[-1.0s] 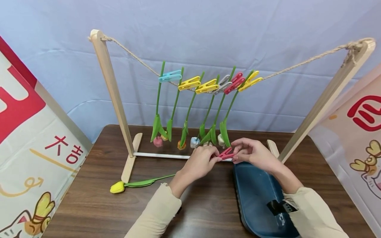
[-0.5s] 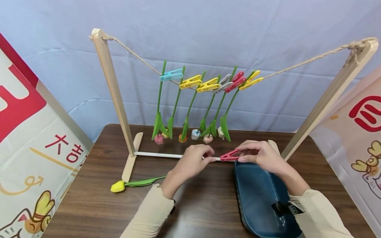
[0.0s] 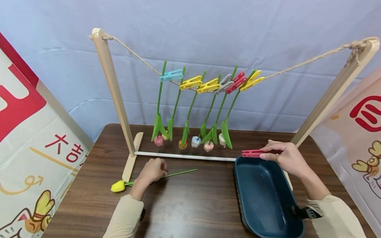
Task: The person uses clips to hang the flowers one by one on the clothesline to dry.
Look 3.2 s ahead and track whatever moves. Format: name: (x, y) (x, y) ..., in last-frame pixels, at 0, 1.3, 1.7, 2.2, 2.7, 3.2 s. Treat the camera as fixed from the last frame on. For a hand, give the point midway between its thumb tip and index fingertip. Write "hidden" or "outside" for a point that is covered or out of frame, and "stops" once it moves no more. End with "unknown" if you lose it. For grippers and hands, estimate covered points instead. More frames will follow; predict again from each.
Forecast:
red clothespin: (252, 153) (263, 155) (263, 154) (267, 141) (291, 76) (278, 72)
yellow tulip with green stem: (152, 179) (175, 161) (199, 146) (237, 121) stops
left hand: (171, 172) (177, 160) unknown
right hand: (264, 153) (276, 155) (276, 153) (281, 140) (308, 77) (296, 66)

